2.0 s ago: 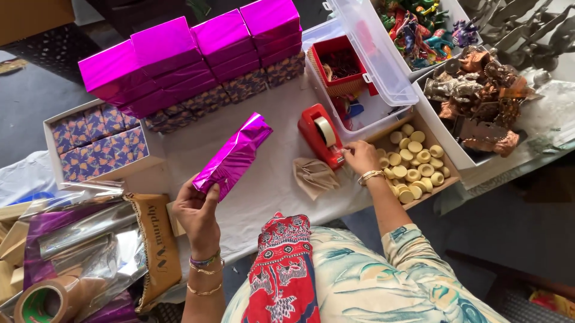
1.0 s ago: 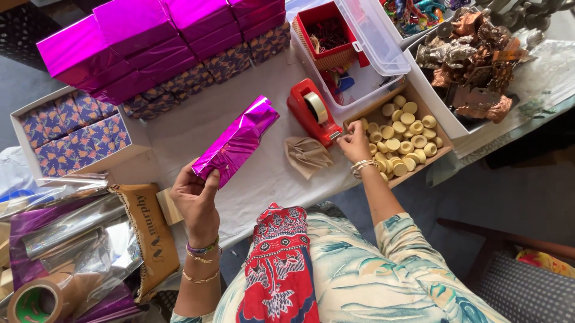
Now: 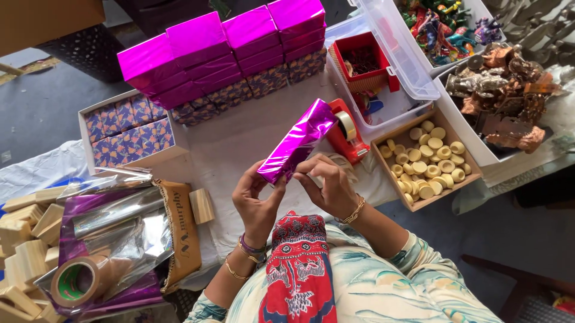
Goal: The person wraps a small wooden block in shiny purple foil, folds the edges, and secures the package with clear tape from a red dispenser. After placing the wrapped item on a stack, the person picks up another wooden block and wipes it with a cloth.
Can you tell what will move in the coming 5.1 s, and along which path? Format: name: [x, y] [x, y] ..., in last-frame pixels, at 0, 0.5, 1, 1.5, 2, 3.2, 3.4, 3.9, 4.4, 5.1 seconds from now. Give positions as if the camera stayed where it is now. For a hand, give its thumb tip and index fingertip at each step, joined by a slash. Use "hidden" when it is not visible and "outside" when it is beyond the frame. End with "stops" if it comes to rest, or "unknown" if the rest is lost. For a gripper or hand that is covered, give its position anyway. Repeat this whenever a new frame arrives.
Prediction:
block wrapped in purple foil: [296, 143] [305, 143] [316, 146] [320, 152] [284, 176] [267, 170] stops
left hand: [284, 180]/[268, 160] [295, 181]/[278, 162] [300, 184]/[286, 165] [296, 184]/[288, 161] [285, 202]/[279, 172] [268, 176]/[264, 160] [269, 180]/[260, 162] [268, 176]/[258, 161] [271, 176]/[250, 163] [271, 178]/[261, 177]
right hand: [295, 178]/[313, 172] [303, 174]/[323, 163] [317, 160]/[337, 147] [315, 175]/[325, 142] [282, 182]/[280, 166] [271, 180]/[264, 157] [271, 170]/[263, 159] [276, 176]/[279, 167] [261, 173]/[265, 147] [273, 177]/[275, 156]

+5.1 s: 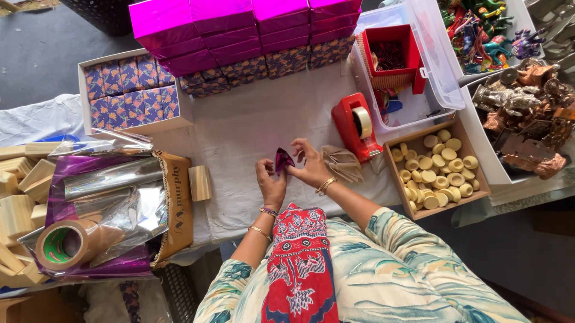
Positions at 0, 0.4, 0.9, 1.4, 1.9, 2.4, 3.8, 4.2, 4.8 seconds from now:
left hand: [284, 166]/[273, 164] [286, 167]/[280, 166] [286, 165]/[282, 162] [279, 167]/[283, 158] [279, 161]/[274, 140] [274, 153]/[277, 142] [270, 148]/[272, 148] [286, 168]/[264, 142] [275, 157]/[266, 156]
right hand: [287, 167]/[292, 145] [288, 159]/[290, 148] [289, 162]/[299, 151] [288, 162]/[294, 148] [288, 165]/[294, 152] [281, 162]/[290, 152] [283, 169]/[282, 154] [286, 157]/[283, 144] [284, 166]/[285, 156]

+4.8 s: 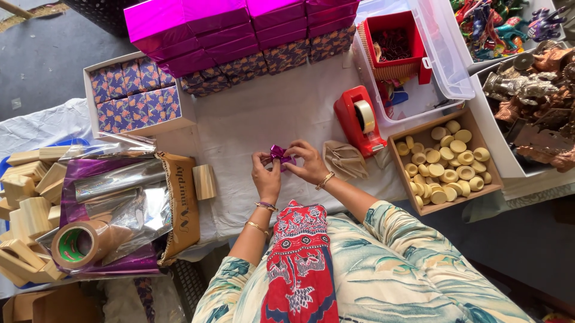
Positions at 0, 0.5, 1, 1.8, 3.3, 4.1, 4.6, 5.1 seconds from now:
left hand: [277, 156]/[268, 155] [277, 164]/[269, 157] [259, 150]/[255, 142] [276, 162]/[271, 160] [276, 161]/[277, 153] [281, 167]/[280, 162] [283, 173]/[285, 167] [284, 165]/[280, 152]
right hand: [286, 164]/[287, 154] [288, 159]/[286, 145] [284, 161]/[281, 147] [281, 156]/[278, 148] [281, 163]/[273, 144] [290, 167]/[285, 156] [292, 164]/[285, 158] [294, 165]/[287, 162]

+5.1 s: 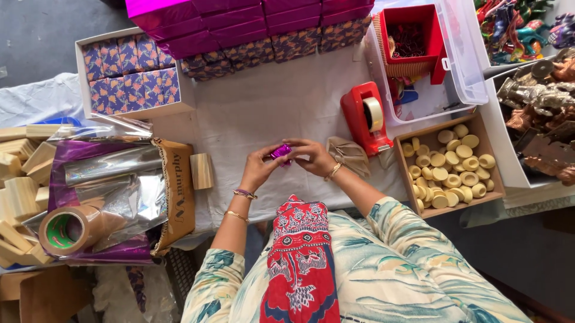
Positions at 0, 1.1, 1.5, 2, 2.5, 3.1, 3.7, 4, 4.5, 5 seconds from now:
block wrapped in purple foil: [281, 153] [292, 153] [322, 154] [324, 158] [300, 142] [307, 135] [307, 128] [307, 128] [314, 129] [334, 137]
left hand: [284, 159]/[281, 144] [295, 173]/[283, 154] [309, 166]/[299, 152] [310, 161]/[303, 153] [285, 152]/[277, 144] [294, 149]/[283, 138] [291, 143]/[281, 139] [292, 143]/[282, 144] [297, 144]/[287, 141] [320, 154]/[308, 148]
right hand: [295, 159]/[288, 156] [317, 186]/[326, 122] [319, 172]/[343, 118] [334, 159]/[350, 119] [396, 139]/[398, 134] [388, 139]/[392, 137] [393, 148]/[408, 141] [390, 149]/[404, 144] [390, 157]/[402, 149] [329, 170]/[346, 162]

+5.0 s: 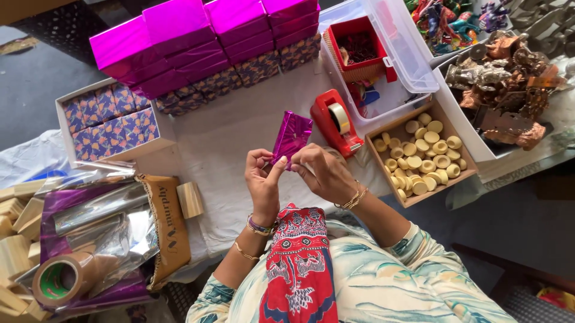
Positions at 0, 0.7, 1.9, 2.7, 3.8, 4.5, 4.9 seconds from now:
block wrapped in purple foil: [291, 140] [300, 147] [298, 156] [261, 156] outside outside outside
left hand: [283, 158]/[271, 154] [292, 165]/[282, 159] [261, 154]/[273, 136] [233, 157]/[224, 140] [204, 184]/[188, 173] [202, 207]/[193, 197] [162, 230]/[174, 233]
right hand: [292, 170]/[303, 159] [299, 168]/[315, 145] [307, 161]/[309, 150] [274, 175]/[265, 146] outside/[235, 6] outside/[226, 4] [190, 116]/[184, 110]

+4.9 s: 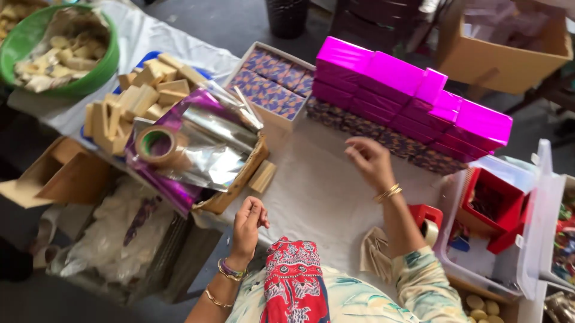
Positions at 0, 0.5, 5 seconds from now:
beige cloth: [376, 252] [376, 252] [352, 217]
left hand: [257, 202]/[261, 211] [216, 190]/[219, 187] [187, 237]/[207, 219]
right hand: [348, 150]/[349, 143] [275, 186]/[276, 178] [351, 228]/[355, 222]

